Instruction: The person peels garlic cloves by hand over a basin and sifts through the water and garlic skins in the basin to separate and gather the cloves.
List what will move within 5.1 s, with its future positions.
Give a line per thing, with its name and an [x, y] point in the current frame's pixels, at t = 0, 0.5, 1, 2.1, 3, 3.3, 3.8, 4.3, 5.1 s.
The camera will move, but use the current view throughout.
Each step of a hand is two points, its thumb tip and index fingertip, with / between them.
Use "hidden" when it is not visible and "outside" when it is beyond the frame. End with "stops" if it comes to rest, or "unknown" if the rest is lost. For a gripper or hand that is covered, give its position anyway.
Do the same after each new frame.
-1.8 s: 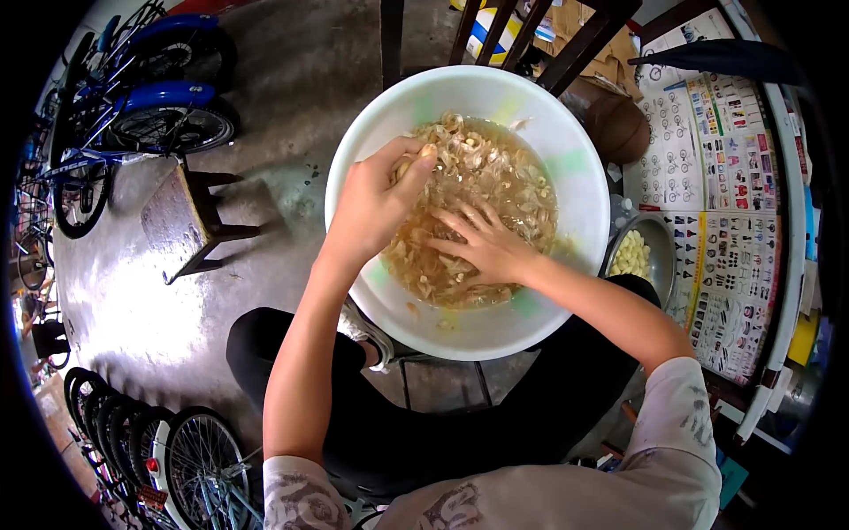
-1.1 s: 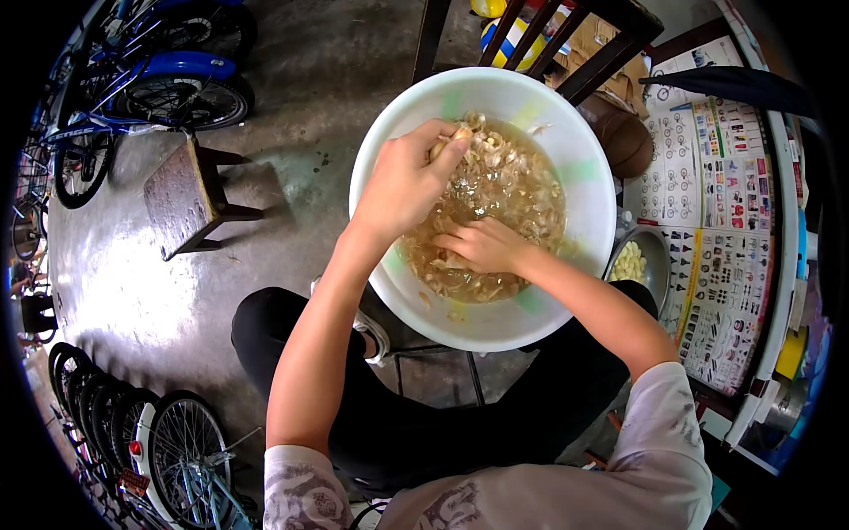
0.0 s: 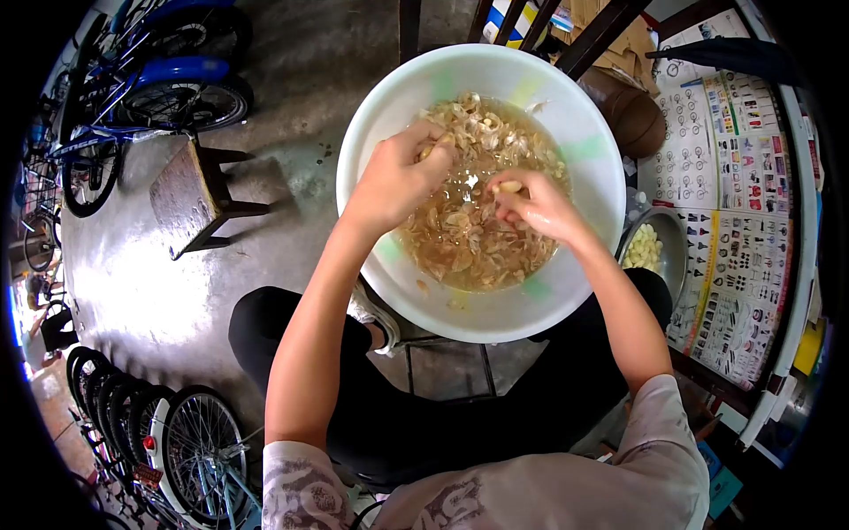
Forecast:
handful of garlic cloves: [432, 147] [440, 155] [439, 185] [417, 144] [433, 184] [451, 175] [454, 174] [434, 149] [419, 132]
small garlic clove: [509, 187] [472, 203] [468, 179] hidden hidden hidden hidden hidden hidden
pale garlic clove: hidden hidden hidden hidden [512, 150] [481, 160] [482, 160] hidden hidden
left hand: [446, 147]/[448, 154] [450, 151]/[455, 160] [463, 181]/[461, 182] [438, 132]/[440, 146] [451, 152]/[457, 162] [480, 172]/[477, 163] [481, 169]/[481, 157] [461, 137]/[462, 146] [449, 116]/[447, 133]
right hand: [494, 195]/[488, 194] [477, 200]/[480, 211] [476, 180]/[471, 190] [487, 182]/[501, 201] [509, 151]/[496, 144] [492, 163]/[483, 162] [498, 165]/[496, 167] [526, 223]/[533, 161] [519, 187]/[511, 190]

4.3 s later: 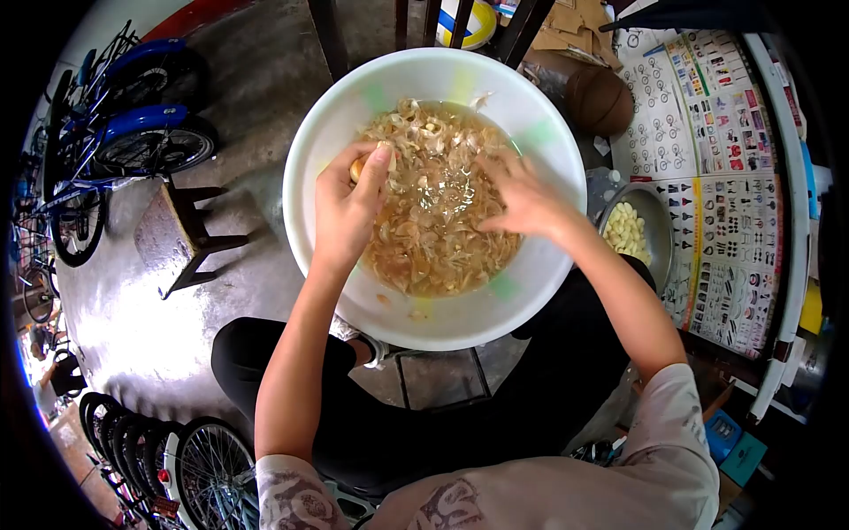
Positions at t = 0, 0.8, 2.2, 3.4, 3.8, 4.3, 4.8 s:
handful of garlic cloves: [362, 167] [341, 155] [335, 151] [362, 172] [364, 174] [382, 183] [368, 161]
plump garlic clove: hidden hidden hidden hidden hidden [432, 169] [376, 146]
left hand: [385, 151]/[392, 159] [365, 134]/[370, 149] [353, 130]/[369, 148] [378, 163]/[386, 171] [379, 166]/[385, 171] [402, 171]/[409, 163] [395, 152]/[402, 155]
right hand: [484, 223]/[483, 158] [467, 188]/[463, 191] [487, 168]/[472, 156] [495, 169]/[483, 141] [463, 219]/[459, 202] [450, 170]/[438, 159] [466, 165]/[461, 156]

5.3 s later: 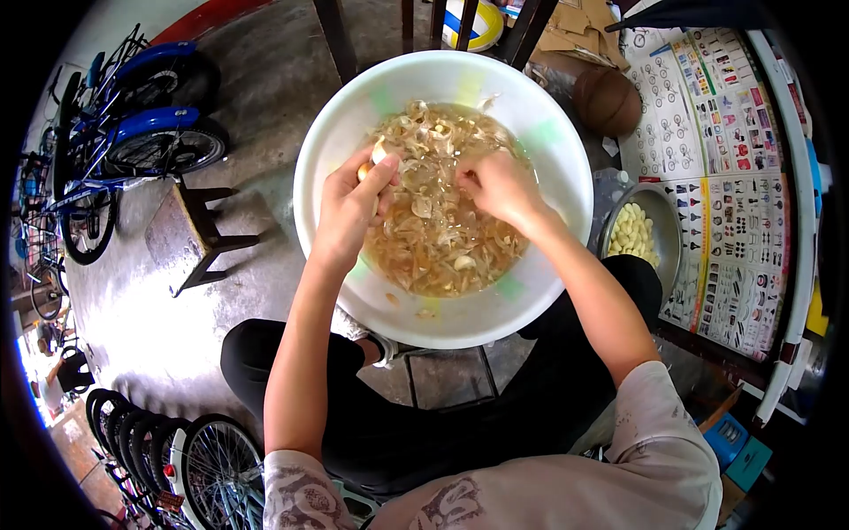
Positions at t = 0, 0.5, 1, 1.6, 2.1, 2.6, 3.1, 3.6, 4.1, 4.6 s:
handful of garlic cloves: [371, 164] [371, 168] [375, 184] [412, 194] [401, 180] [377, 162] [397, 177] [398, 174] stops
plump garlic clove: [381, 152] [379, 156] [384, 176] [431, 184] [418, 170] [391, 152] [419, 171] stops
pale garlic clove: [464, 262] [464, 262] [464, 262] [464, 262] [464, 262] [464, 262] [465, 253] [449, 279] hidden hidden
left hand: [387, 155]/[395, 166] [387, 166]/[397, 166] [392, 183]/[397, 191] [434, 197]/[427, 178] [418, 182]/[415, 171] [387, 165]/[397, 162] [415, 183]/[423, 180] unknown
right hand: [474, 182]/[468, 178] [485, 171]/[482, 165] [460, 186]/[454, 181] [442, 191]/[437, 179] [453, 179]/[455, 172] [484, 236]/[487, 230] [472, 264]/[457, 252] [459, 292]/[436, 283] [487, 253]/[464, 239] [471, 273]/[458, 264]

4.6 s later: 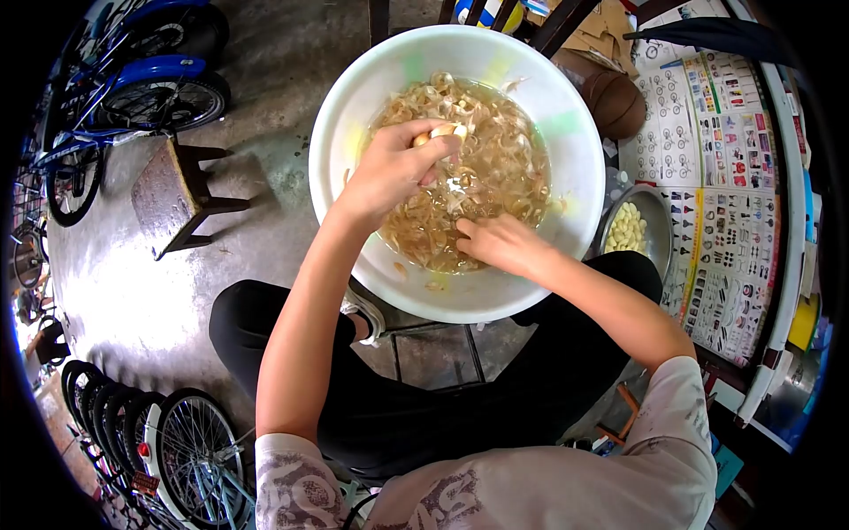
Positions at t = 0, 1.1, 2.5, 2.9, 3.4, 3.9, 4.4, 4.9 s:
handful of garlic cloves: [436, 134] [436, 131] [449, 155] [436, 139] [441, 152] [434, 156] [431, 159] [427, 176]
garlic clove with loose skin: hidden hidden [491, 168] [480, 149] [473, 147] [451, 155] [451, 161] [445, 163]
left hand: [454, 143]/[460, 144] [454, 140]/[456, 140] [468, 170]/[468, 164] [462, 137]/[459, 142] [477, 154]/[464, 150] [460, 147]/[456, 152] [451, 154]/[447, 161] [437, 179]/[436, 164]
right hand: [480, 250]/[467, 240] [509, 239]/[513, 219] [498, 154]/[481, 153] [492, 151]/[468, 140] [475, 157]/[479, 151] [468, 177]/[461, 139] [499, 172]/[488, 140] [478, 211]/[475, 207]

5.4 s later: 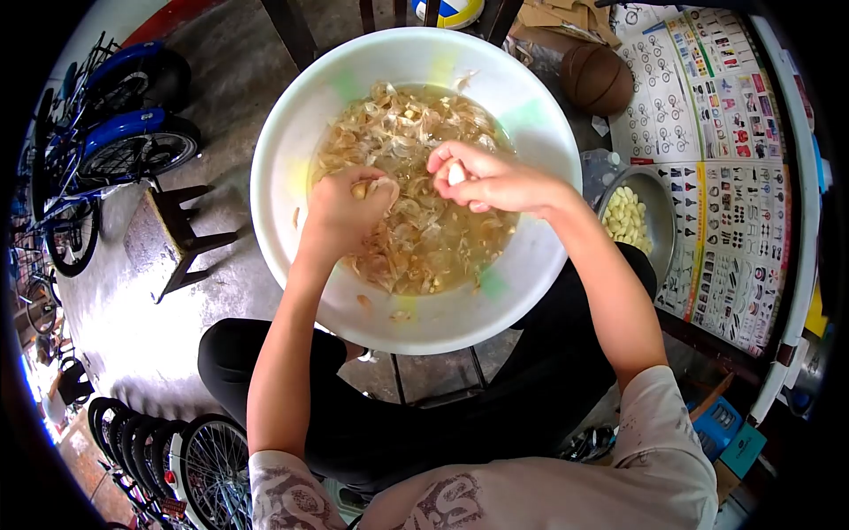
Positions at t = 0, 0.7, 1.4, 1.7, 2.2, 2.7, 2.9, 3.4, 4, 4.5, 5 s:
handful of garlic cloves: [370, 189] [360, 189] [379, 187] [386, 193] [367, 177] [342, 162] [323, 158] [280, 164] hidden hidden hidden
garlic clove with loose skin: [386, 189] [368, 173] hidden hidden hidden hidden hidden hidden hidden hidden hidden
round garlic clove: hidden [424, 150] [402, 164] [404, 172] [402, 159] [356, 143] [334, 138] [285, 140] hidden hidden hidden
left hand: [389, 187]/[378, 177] [359, 150]/[379, 161] [413, 187]/[393, 134] [410, 200]/[387, 133] [401, 169]/[392, 152] [365, 151]/[372, 148] [339, 140]/[348, 138] [291, 147]/[306, 130] [298, 147]/[299, 149] [314, 150]/[313, 151] [315, 149]/[314, 149]
right hand: [441, 191]/[435, 178] [430, 146]/[416, 143] [411, 165]/[403, 156] [410, 171]/[396, 165] [419, 148]/[417, 155] [453, 115]/[450, 126] [438, 178]/[433, 147] [425, 188]/[419, 188] [528, 131]/[515, 118] [513, 133]/[504, 128] [512, 135]/[504, 133]

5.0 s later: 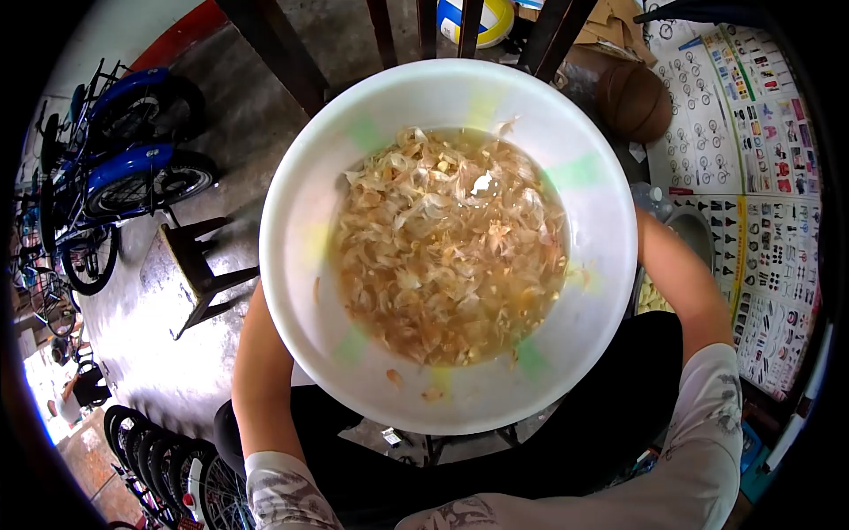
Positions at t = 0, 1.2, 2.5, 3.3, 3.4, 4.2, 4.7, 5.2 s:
handful of garlic cloves: hidden hidden [177, 290] [189, 282] [190, 281] [206, 279] [293, 295] [307, 288]
round garlic clove: hidden hidden [150, 255] [159, 246] [160, 245] [180, 237] [277, 246] [290, 239]
small yellowish garlic clove: hidden hidden [473, 317] [466, 303] [469, 299] [477, 260] [456, 261] [457, 240]
left hand: [335, 199]/[334, 198] [350, 204]/[347, 200] [149, 258]/[158, 242] [157, 249]/[171, 236] [157, 249]/[171, 233] [178, 244]/[190, 223] [267, 252]/[289, 240] [286, 244]/[305, 226]
right hand: [558, 184]/[547, 180] [549, 201]/[535, 197] [465, 348]/[453, 325] [461, 308]/[459, 313] [466, 293]/[467, 307] [470, 279]/[467, 279] [455, 265]/[440, 263] [463, 261]/[447, 255]

